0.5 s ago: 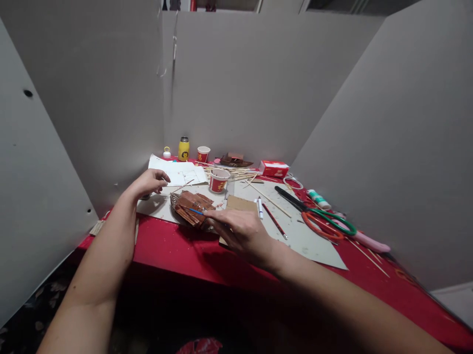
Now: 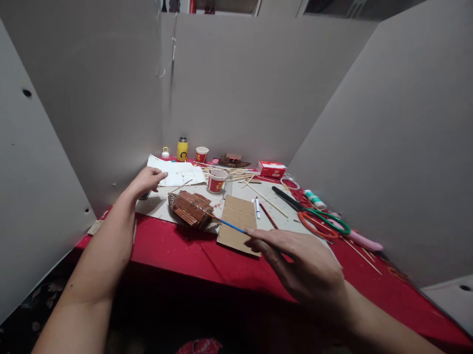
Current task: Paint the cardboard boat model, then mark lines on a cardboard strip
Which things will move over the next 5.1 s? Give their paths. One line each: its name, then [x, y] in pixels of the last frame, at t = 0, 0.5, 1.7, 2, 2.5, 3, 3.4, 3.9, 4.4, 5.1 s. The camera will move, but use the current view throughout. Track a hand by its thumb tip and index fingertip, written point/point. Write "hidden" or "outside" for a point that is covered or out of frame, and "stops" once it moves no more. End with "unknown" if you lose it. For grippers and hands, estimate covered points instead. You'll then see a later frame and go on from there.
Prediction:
blue paintbrush: [236, 228] [234, 203] [236, 193] [245, 200] [226, 193] [258, 202] [257, 189] [281, 201] [288, 204] [295, 202]
left hand: [168, 176]/[157, 182] [170, 179]/[162, 182] [177, 184]/[169, 191] [178, 185]/[166, 192] [181, 185]/[168, 192] [179, 187]/[169, 192] [176, 190]/[169, 194] [172, 193]/[160, 199] [163, 205]/[157, 200] [171, 202]/[164, 204]
right hand: [257, 242]/[244, 235] [248, 211]/[238, 207] [250, 207]/[240, 201] [257, 211]/[247, 209] [240, 205]/[228, 201] [271, 210]/[262, 207] [267, 200]/[259, 193] [292, 210]/[282, 204] [295, 210]/[283, 204] [300, 210]/[288, 203]

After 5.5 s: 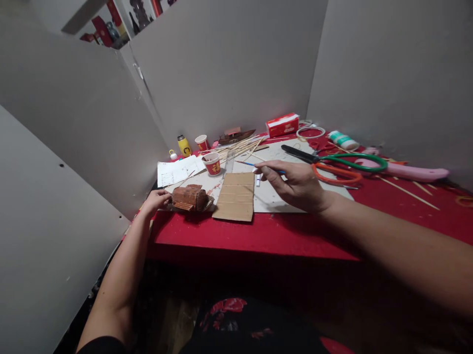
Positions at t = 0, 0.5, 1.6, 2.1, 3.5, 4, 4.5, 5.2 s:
brown cardboard boat model: [190, 199] hidden [129, 143] [189, 122] [292, 109] [295, 123] [301, 124] [300, 129]
blue paintbrush: [260, 166] [260, 166] [268, 155] [369, 87] [421, 56] [410, 61] [400, 66] [386, 78]
right hand: [263, 172]/[253, 168] [263, 172]/[253, 169] [271, 164]/[259, 161] [378, 86]/[350, 90] [425, 68]/[411, 58] [416, 70]/[398, 64] [405, 75]/[389, 70] [382, 87]/[378, 78]

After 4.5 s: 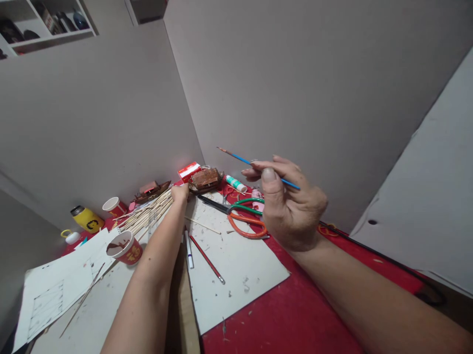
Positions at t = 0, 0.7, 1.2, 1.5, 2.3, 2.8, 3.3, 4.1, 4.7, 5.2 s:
blue paintbrush: [256, 166] [248, 168] [190, 198] [126, 223] [99, 226] [84, 227] [70, 228] [93, 205] [93, 206] [114, 205]
red paper cup of brown paint: [126, 250] [126, 250] [126, 250] [126, 250] [116, 254] [76, 259] [62, 262] [91, 228] [89, 228] [110, 220]
white tissue: hidden hidden hidden hidden hidden hidden hidden hidden [185, 175] [180, 160]
left hand: [189, 179]/[186, 179] [180, 177]/[179, 182] [74, 265]/[58, 244] [126, 271]/[95, 243] [124, 257]/[96, 238] [83, 264]/[51, 248] [72, 261]/[37, 250] [97, 226]/[73, 221] [95, 228]/[69, 222] [114, 223]/[91, 214]
right hand: [263, 174]/[250, 169] [250, 176]/[243, 168] [183, 195]/[182, 201] [115, 214]/[120, 224] [181, 226]/[179, 223] [229, 252]/[250, 262] [204, 209]/[209, 211] [187, 180]/[189, 175] [185, 175]/[186, 172] [181, 145]/[179, 144]

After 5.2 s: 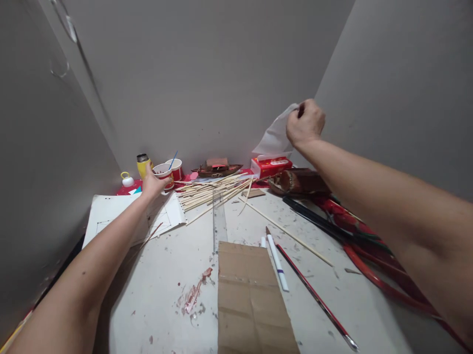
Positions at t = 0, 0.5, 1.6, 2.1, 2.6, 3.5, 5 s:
white tissue: [276, 135] [248, 149] [228, 274] [130, 329] [156, 335] [202, 289] [92, 315]
left hand: [171, 180]/[150, 162] [169, 184]/[153, 165] [234, 250]/[217, 224] outside/[152, 353] outside [195, 297]/[201, 296] [91, 319]/[97, 317]
right hand: [296, 113]/[291, 112] [269, 131]/[265, 125] [248, 277]/[217, 242] outside/[330, 321] outside/[309, 348] outside/[301, 334] outside

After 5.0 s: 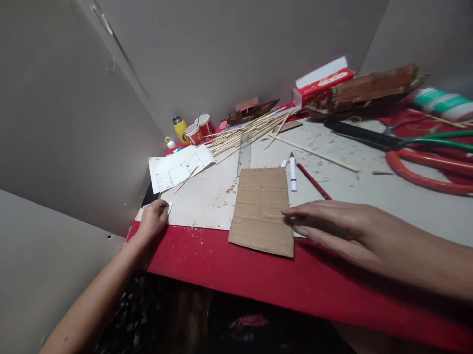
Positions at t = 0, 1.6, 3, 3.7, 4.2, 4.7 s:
white tissue: [167, 207] [133, 279] [160, 307] hidden hidden hidden
white marker pen: [293, 172] [285, 173] [293, 161] [286, 189] outside [352, 165]
small white marker cap: [284, 164] hidden hidden [255, 189] [243, 169] [248, 177]
left hand: [167, 208]/[169, 209] [132, 269]/[134, 247] [159, 295]/[161, 286] [265, 209]/[251, 190] [247, 170]/[241, 168] [249, 178]/[249, 179]
right hand: [299, 227]/[278, 219] [291, 180]/[286, 188] [290, 166]/[293, 166] [260, 215]/[261, 209] unknown

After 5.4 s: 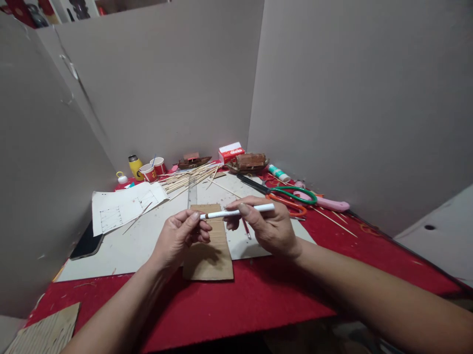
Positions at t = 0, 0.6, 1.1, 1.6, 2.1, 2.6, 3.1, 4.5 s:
white marker pen: [236, 211] [225, 207] [216, 211] [210, 218] [284, 168] [295, 175] [307, 183] [307, 183]
small white marker cap: [202, 216] [197, 213] [191, 213] [195, 215] [273, 164] [285, 169] [298, 174] [298, 174]
wide cardboard strip: [207, 244] [207, 244] [207, 244] [207, 244] [207, 244] [207, 244] [207, 244] [216, 254]
red pencil: [246, 229] [246, 229] [246, 229] [246, 229] [246, 229] [246, 229] [246, 229] [251, 211]
left hand: [204, 214]/[204, 219] [198, 208]/[202, 214] [194, 207]/[187, 228] [196, 206]/[188, 231] [167, 192]/[175, 204] [173, 196]/[175, 207] [187, 209]/[181, 211] [198, 227]/[191, 222]
right hand: [238, 207]/[226, 212] [229, 199]/[219, 207] [216, 212]/[212, 213] [211, 220]/[206, 228] [292, 172]/[282, 169] [281, 183]/[276, 179] [216, 207]/[212, 192] [248, 205]/[245, 209]

